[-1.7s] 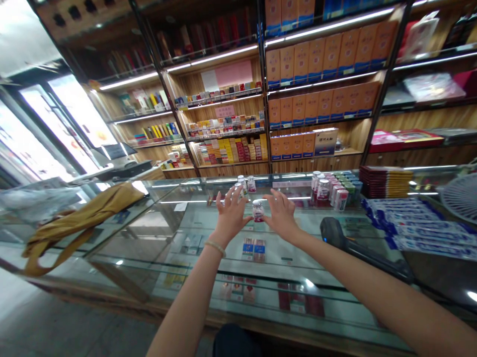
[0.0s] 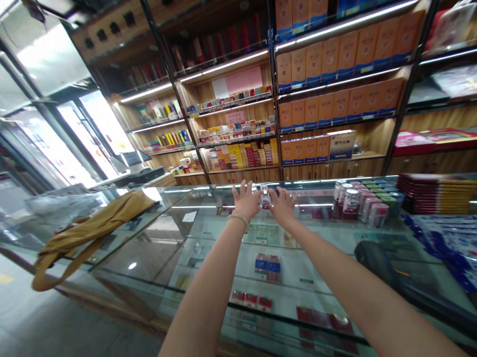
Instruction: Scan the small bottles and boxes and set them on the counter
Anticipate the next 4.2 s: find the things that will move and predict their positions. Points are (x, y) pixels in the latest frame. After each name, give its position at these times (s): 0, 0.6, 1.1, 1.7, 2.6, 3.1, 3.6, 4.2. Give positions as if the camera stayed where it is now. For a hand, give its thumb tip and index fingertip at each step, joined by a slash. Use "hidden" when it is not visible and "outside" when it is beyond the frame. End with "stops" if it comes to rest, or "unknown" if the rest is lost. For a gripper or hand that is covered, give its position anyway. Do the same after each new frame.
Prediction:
left hand: (256, 206)/(263, 194) (258, 206)/(261, 191) (259, 202)/(259, 182) (258, 192)/(259, 178) (309, 184)/(305, 165) (335, 174)/(328, 156) (351, 167)/(344, 150) (344, 190)/(340, 177)
right hand: (272, 205)/(268, 191) (270, 203)/(267, 190) (268, 201)/(268, 185) (272, 198)/(272, 178) (340, 184)/(336, 163) (372, 171)/(370, 155) (365, 170)/(360, 158) (361, 181)/(352, 175)

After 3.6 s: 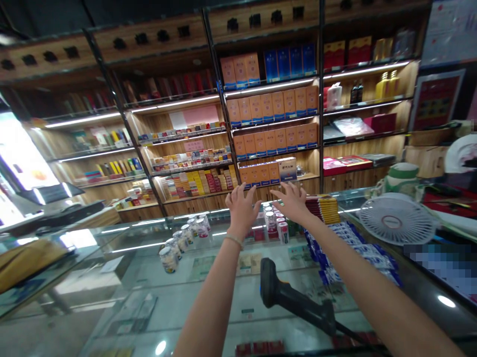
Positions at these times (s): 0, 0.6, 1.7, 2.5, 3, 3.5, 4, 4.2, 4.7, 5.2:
small white bottle with purple label: (271, 222) (271, 222) (269, 226) (270, 237) (271, 237) (274, 236) (274, 232) (272, 236) (273, 237) (270, 233)
left hand: (260, 202)/(254, 188) (265, 219)/(262, 208) (267, 230)/(264, 228) (267, 246)/(265, 242) (270, 250)/(268, 246) (270, 246)/(270, 243) (274, 246)/(271, 238) (274, 248)/(270, 239) (268, 243)/(266, 244) (268, 244)/(259, 224)
right hand: (273, 202)/(272, 192) (274, 210)/(271, 205) (274, 220)/(269, 220) (282, 247)/(272, 229) (284, 247)/(273, 229) (282, 243)/(277, 224) (279, 239)/(283, 223) (278, 239)/(283, 225) (283, 236)/(279, 228) (285, 235)/(282, 224)

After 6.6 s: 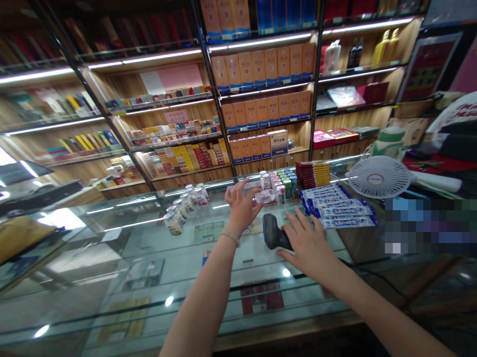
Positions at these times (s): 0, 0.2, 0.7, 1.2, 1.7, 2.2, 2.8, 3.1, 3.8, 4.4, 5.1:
small white bottle with purple label: (264, 196) (264, 197) (262, 194) (262, 194) (262, 194) (262, 194) (262, 194) (260, 191) (261, 188) (268, 189) (269, 186)
black handheld barcode scanner: (285, 239) (285, 239) (298, 220) (299, 221) (292, 226) (286, 231) (293, 240) stops
left hand: (261, 203)/(259, 193) (261, 203)/(259, 192) (258, 201)/(256, 190) (258, 201)/(255, 190) (258, 201)/(255, 190) (259, 201)/(256, 190) (259, 200)/(256, 190) (257, 199)/(253, 188) (261, 198)/(256, 192) (268, 198)/(266, 194) (270, 197)/(263, 192)
right hand: (278, 248)/(282, 230) (280, 244)/(283, 231) (292, 230)/(291, 217) (297, 232)/(296, 220) (295, 232)/(291, 221) (284, 237)/(285, 223) (279, 222)/(280, 206) (278, 191)/(274, 181) (267, 185)/(263, 176) (271, 190)/(268, 179) (267, 190)/(273, 185)

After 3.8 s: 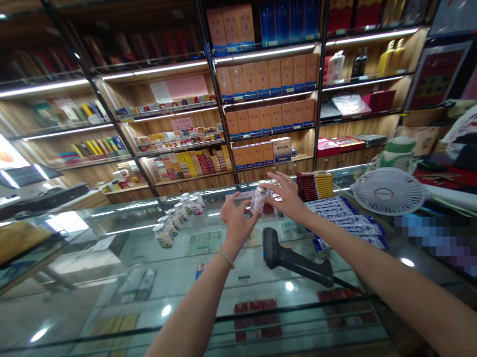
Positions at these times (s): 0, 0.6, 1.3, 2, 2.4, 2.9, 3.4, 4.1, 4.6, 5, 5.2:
small white bottle with purple label: (258, 200) (265, 202) (266, 199) (263, 198) (264, 200) (255, 195) (229, 188) (182, 226) (187, 240) stops
left hand: (258, 211)/(253, 204) (265, 212)/(263, 207) (267, 212)/(260, 205) (261, 209)/(261, 203) (257, 208)/(260, 205) (247, 203)/(250, 201) (225, 197)/(227, 196) (175, 235)/(179, 236) (181, 248)/(184, 248) (179, 249)/(178, 231) (180, 249)/(181, 230)
right hand: (265, 198)/(261, 187) (268, 203)/(266, 192) (264, 204)/(271, 198) (269, 202)/(268, 200) (270, 200)/(269, 201) (261, 194)/(261, 197) (238, 189)/(238, 189) (192, 229)/(192, 228) (196, 241)/(196, 242) (194, 243)/(191, 225) (197, 246)/(191, 229)

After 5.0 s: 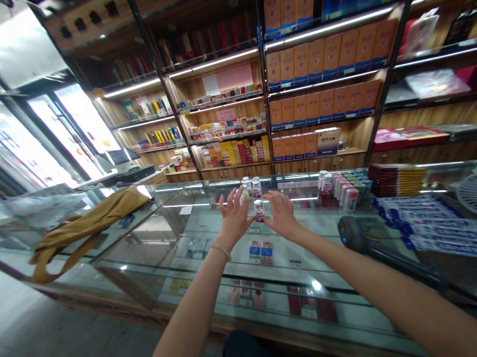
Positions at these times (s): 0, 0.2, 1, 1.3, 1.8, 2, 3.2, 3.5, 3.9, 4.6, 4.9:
small white bottle with purple label: (259, 210) (260, 211) (256, 199) (255, 196) (254, 192) stops
left hand: (253, 217)/(252, 202) (253, 217)/(255, 202) (247, 203)/(253, 193) (246, 199)/(252, 191) (246, 198)/(252, 189) (248, 197)/(251, 189) (252, 190)/(251, 171) (268, 184)/(266, 167) (291, 176)/(289, 160) (314, 173)/(310, 161) (318, 176)/(313, 167)
right hand: (266, 214)/(263, 199) (267, 217)/(262, 202) (265, 205)/(258, 191) (263, 202)/(257, 189) (262, 199)/(256, 187) (261, 199)/(256, 187) (270, 187)/(267, 173) (289, 179)/(284, 166) (332, 168)/(326, 157) (343, 165)/(338, 159) (334, 167)/(330, 165)

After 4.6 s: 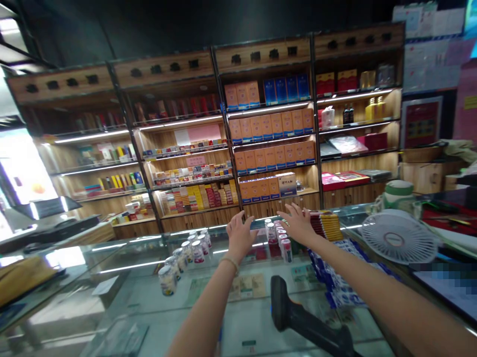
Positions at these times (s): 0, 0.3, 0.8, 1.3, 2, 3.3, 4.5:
small white bottle with purple label: (271, 234) (271, 234) (271, 234) (270, 237) (277, 255) (277, 255) (274, 248)
left hand: (256, 230)/(253, 218) (263, 232)/(259, 222) (268, 235)/(267, 233) (267, 241)/(265, 241) (274, 259)/(271, 259) (274, 266)/(274, 262) (276, 250)/(275, 253)
right hand: (281, 221)/(278, 213) (276, 222)/(275, 219) (270, 226)/(272, 225) (268, 234)/(270, 232) (276, 246)/(276, 246) (285, 261)/(285, 259) (278, 259)/(279, 246)

